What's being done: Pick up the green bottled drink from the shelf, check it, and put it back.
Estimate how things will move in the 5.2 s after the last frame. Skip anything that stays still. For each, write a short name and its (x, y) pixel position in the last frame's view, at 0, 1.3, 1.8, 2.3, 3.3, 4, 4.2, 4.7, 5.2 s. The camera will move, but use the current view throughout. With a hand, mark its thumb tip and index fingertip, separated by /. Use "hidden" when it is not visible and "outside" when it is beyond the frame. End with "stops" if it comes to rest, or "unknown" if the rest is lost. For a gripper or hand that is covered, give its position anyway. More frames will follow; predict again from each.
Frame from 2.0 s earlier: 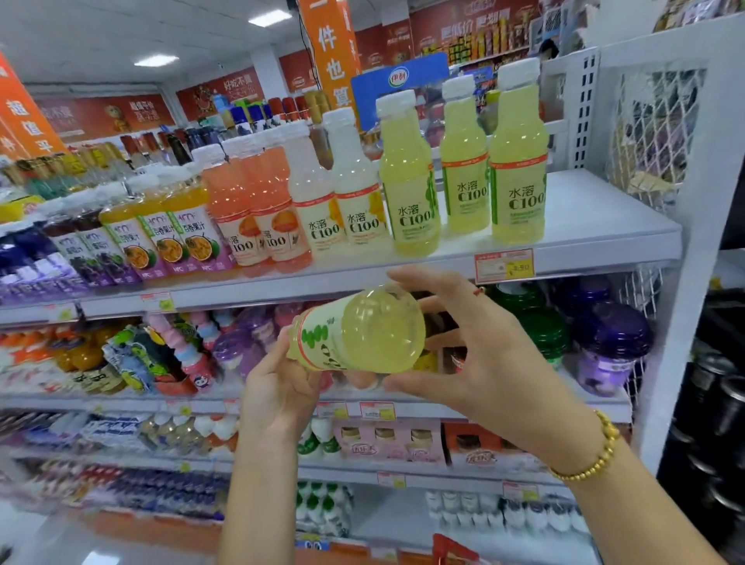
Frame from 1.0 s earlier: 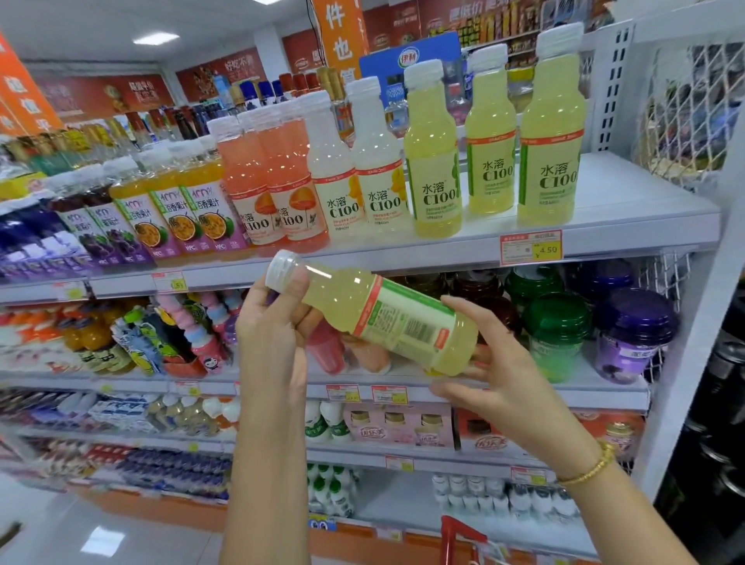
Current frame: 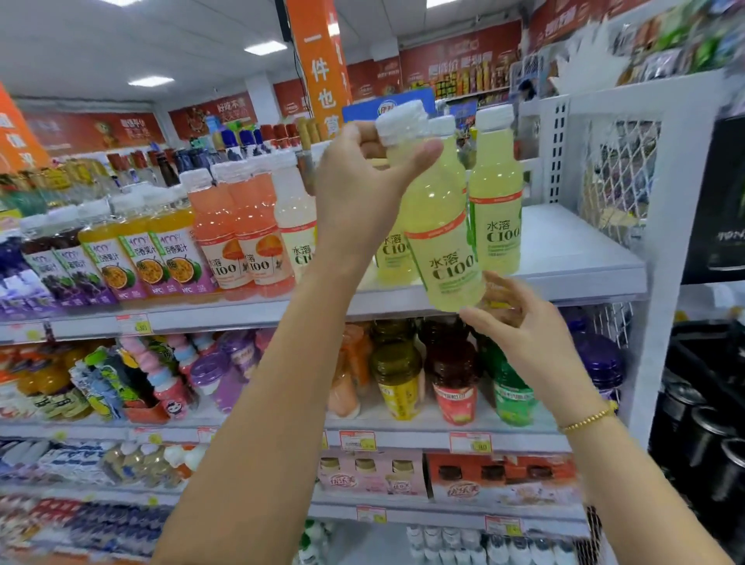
green C100 drink bottle: (434, 215) (442, 202) stops
green C100 drink bottle: (449, 157) (455, 162) (416, 111) (302, 148) (335, 342) (356, 325) (385, 324) (399, 291) (391, 194)
left hand: (446, 136)/(398, 129) (457, 118)/(435, 115) (403, 75)/(387, 80) (226, 165)/(229, 164) (261, 318)/(271, 310) (278, 278)/(291, 267) (307, 278)/(309, 259) (355, 240)/(338, 221) (403, 204)/(339, 123)
right hand: (459, 309)/(476, 270) (443, 245)/(450, 224) (436, 250)/(442, 216) (419, 242)/(434, 210) (377, 391)/(389, 338) (421, 322)/(387, 335) (454, 313)/(405, 339) (458, 343)/(430, 327) (496, 263)/(500, 246)

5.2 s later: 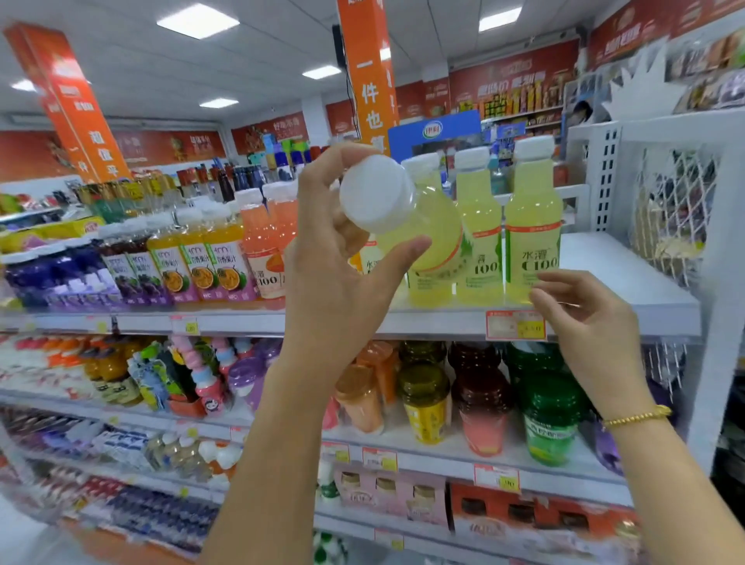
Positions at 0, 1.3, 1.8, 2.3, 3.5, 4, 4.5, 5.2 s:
green C100 drink bottle: (419, 227) (486, 180) (495, 190) hidden hidden hidden hidden hidden
green C100 drink bottle: (534, 224) (534, 224) (534, 224) (538, 227) (369, 395) (379, 396) (379, 387) (418, 376)
left hand: (431, 237)/(373, 165) (478, 157)/(486, 135) (518, 124)/(515, 123) (569, 174)/(558, 137) (307, 366)/(326, 358) (304, 361)/(309, 338) (315, 330)/(319, 337) (418, 310)/(384, 301)
right hand: (528, 294)/(533, 278) (541, 287)/(566, 257) (544, 286)/(561, 262) (557, 278)/(578, 255) (394, 456)/(391, 368) (429, 464)/(438, 408) (415, 468)/(437, 394) (425, 470)/(442, 394)

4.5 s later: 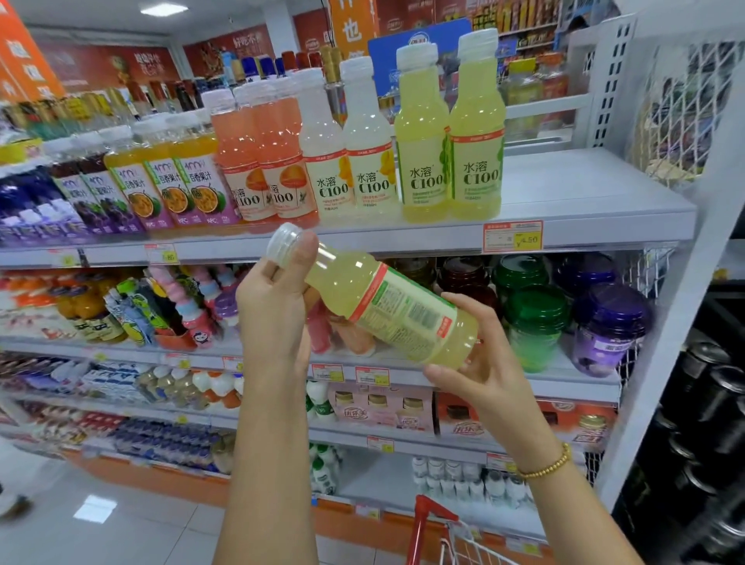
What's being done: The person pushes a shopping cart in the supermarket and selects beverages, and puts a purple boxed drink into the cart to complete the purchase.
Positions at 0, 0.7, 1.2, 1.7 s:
green C100 drink bottle: (378, 298) (418, 286) (450, 279) (503, 202)
left hand: (313, 235)/(316, 246) (423, 210)/(384, 206) (463, 194)/(444, 181) (503, 121)/(500, 93)
right hand: (419, 367)/(439, 299) (428, 369)/(442, 301) (443, 365)/(453, 309) (486, 277)/(508, 215)

